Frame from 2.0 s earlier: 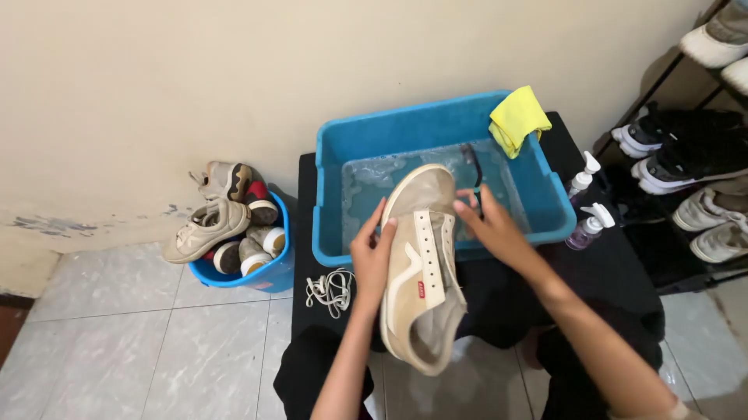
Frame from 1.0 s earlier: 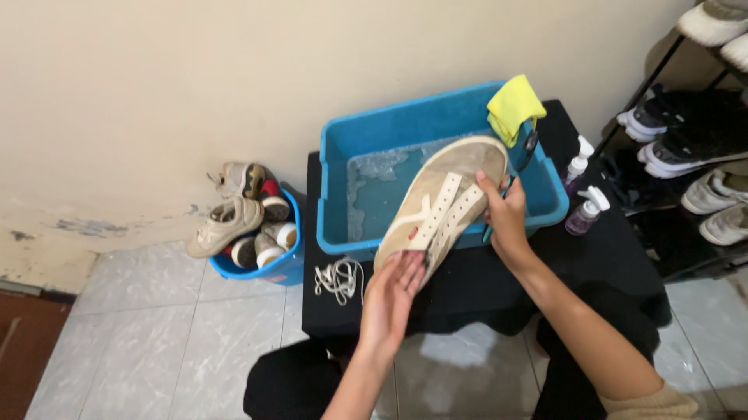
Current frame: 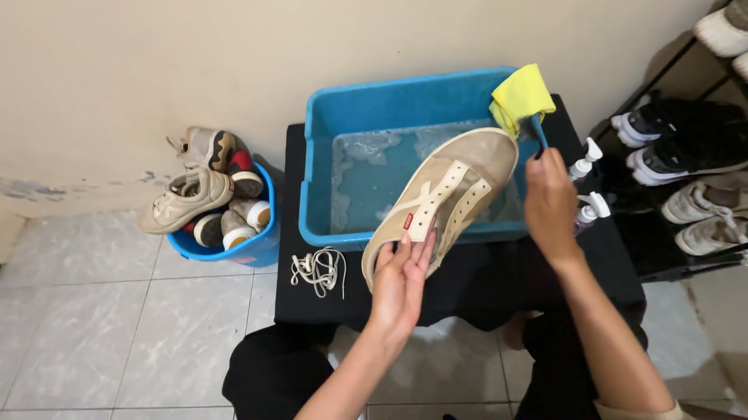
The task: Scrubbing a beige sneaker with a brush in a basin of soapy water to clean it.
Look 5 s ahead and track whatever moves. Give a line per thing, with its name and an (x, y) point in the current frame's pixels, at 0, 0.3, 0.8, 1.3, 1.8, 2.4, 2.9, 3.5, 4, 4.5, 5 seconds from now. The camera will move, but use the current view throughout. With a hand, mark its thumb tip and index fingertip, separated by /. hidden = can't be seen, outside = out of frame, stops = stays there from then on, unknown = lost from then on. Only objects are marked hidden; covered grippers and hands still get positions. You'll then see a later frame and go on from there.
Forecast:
black and teal toothbrush: (541, 152) (506, 186) (482, 206) (529, 176) (502, 200) (529, 178) (508, 194) (517, 187) (562, 167) (569, 168) (493, 210)
left hand: (407, 235)/(403, 218) (408, 237)/(402, 219) (412, 243)/(404, 221) (411, 243)/(403, 224) (411, 244)/(414, 231) (411, 244)/(414, 229) (411, 244)/(415, 228) (412, 245)/(415, 229) (410, 243)/(414, 228) (410, 242)/(413, 227) (411, 241)/(405, 221)
right hand: (537, 161)/(528, 164) (487, 168)/(507, 195) (439, 215)/(463, 211) (488, 174)/(509, 180) (459, 203)/(472, 191) (496, 167)/(515, 180) (469, 198)/(486, 194) (474, 186)/(498, 192) (569, 150)/(558, 172) (574, 163)/(552, 166) (460, 202)/(476, 211)

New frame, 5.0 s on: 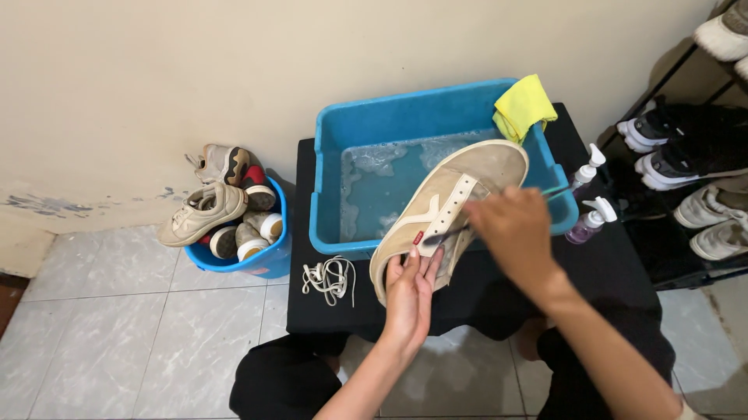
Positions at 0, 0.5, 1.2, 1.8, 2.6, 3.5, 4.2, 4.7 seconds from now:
black and teal toothbrush: (493, 216) (519, 191) (490, 204) (469, 248) (499, 219) (477, 236) (491, 223) (481, 230)
left hand: (414, 247)/(408, 228) (415, 247)/(408, 229) (413, 248)/(408, 229) (407, 248)/(409, 232) (414, 245)/(410, 229) (411, 244)/(415, 246) (412, 242)/(411, 225) (411, 238)/(413, 224)
right hand: (461, 209)/(477, 217) (487, 177)/(512, 179) (496, 214)/(479, 192) (494, 261)/(461, 245) (522, 235)/(487, 213) (503, 256)/(470, 227) (516, 249)/(485, 211) (505, 254)/(474, 228)

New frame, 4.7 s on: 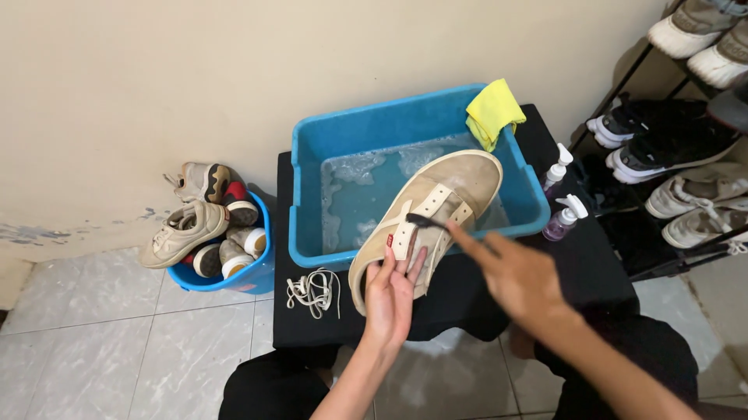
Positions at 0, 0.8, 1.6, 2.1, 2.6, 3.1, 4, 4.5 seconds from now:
beige sneaker with red label: (425, 223) (427, 209) (423, 216) (425, 213) (422, 213) (419, 212) (429, 212) (420, 206)
black and teal toothbrush: (458, 234) (448, 215) (462, 236) (473, 224) (468, 238) (506, 163) (496, 176) (491, 176)
left hand: (390, 247)/(391, 233) (378, 237)/(392, 215) (396, 240)/(405, 222) (394, 244)/(400, 227) (394, 236)/(404, 217) (402, 229)/(411, 214) (418, 246)/(447, 217) (398, 207)/(408, 167)
right hand: (482, 257)/(451, 233) (443, 230)/(439, 203) (473, 252)/(456, 232) (495, 251)/(469, 216) (490, 262)/(464, 232) (486, 177)/(506, 155) (476, 180)/(490, 170) (468, 177)/(493, 168)

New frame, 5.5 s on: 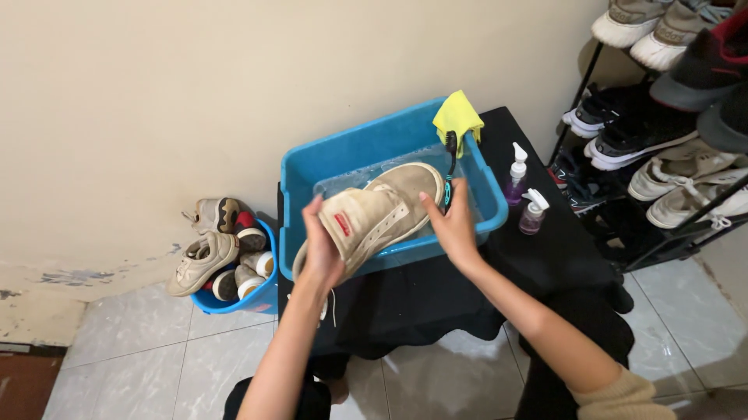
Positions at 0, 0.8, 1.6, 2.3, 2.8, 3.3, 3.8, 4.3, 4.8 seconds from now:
beige sneaker with red label: (374, 218) (352, 206) (355, 212) (357, 216) (353, 208) (353, 208) (349, 208) (352, 208) (354, 211)
black and teal toothbrush: (449, 187) (462, 188) (386, 180) (369, 198) (460, 195) (390, 195) (379, 212) (398, 185) (463, 191)
left hand: (315, 190)/(356, 192) (309, 187)/(334, 184) (311, 189)/(347, 186) (329, 194)/(346, 190) (313, 191)/(329, 180) (309, 190)/(326, 179) (307, 192)/(333, 179) (308, 192)/(334, 182) (305, 201)/(317, 193)
right hand: (422, 193)/(448, 181) (458, 194)/(466, 197) (401, 183)/(399, 182) (375, 209)/(389, 209) (477, 204)/(477, 204) (413, 203)/(399, 203) (402, 224)/(389, 213) (413, 205)/(402, 189) (475, 204)/(474, 207)

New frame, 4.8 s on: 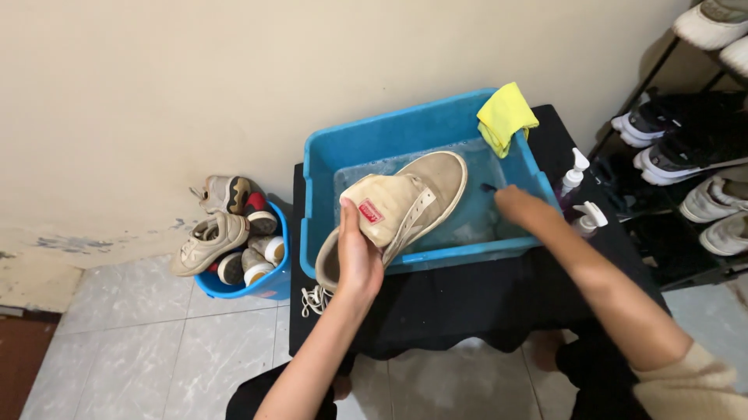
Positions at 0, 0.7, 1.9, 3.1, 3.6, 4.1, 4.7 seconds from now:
black and teal toothbrush: (496, 192) (453, 205) (508, 158) (427, 221) (442, 199) (498, 203) (408, 195)
left hand: (344, 197)/(353, 186) (347, 202)/(363, 200) (349, 198)/(374, 199) (346, 193)/(380, 188) (346, 194)/(381, 191) (393, 213)/(371, 184) (386, 228)/(371, 192)
right hand: (507, 208)/(505, 210) (477, 225)/(460, 207) (526, 183)/(520, 166) (451, 232)/(434, 227) (462, 213)/(449, 207) (511, 217)/(508, 218) (427, 210)/(408, 196)

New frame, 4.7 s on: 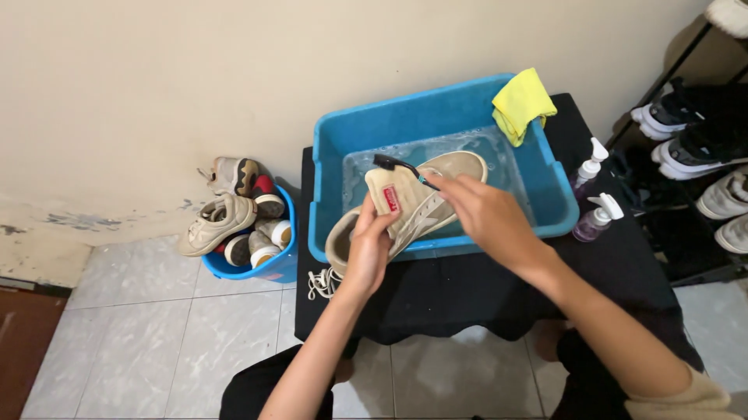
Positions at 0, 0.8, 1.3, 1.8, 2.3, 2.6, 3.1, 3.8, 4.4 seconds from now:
black and teal toothbrush: (423, 180) (486, 148) (485, 148) (487, 148) (492, 155) (522, 185) (446, 171) (439, 181) (487, 157)
left hand: (399, 213)/(384, 176) (432, 379)/(427, 363) unknown
right hand: (442, 196)/(423, 181) (464, 158)/(478, 166) (465, 159)/(481, 165) (475, 159)/(486, 162) (487, 163)/(493, 168) (523, 187)/(523, 194) (461, 180)/(460, 166) (452, 193)/(447, 183) (463, 174)/(470, 175)

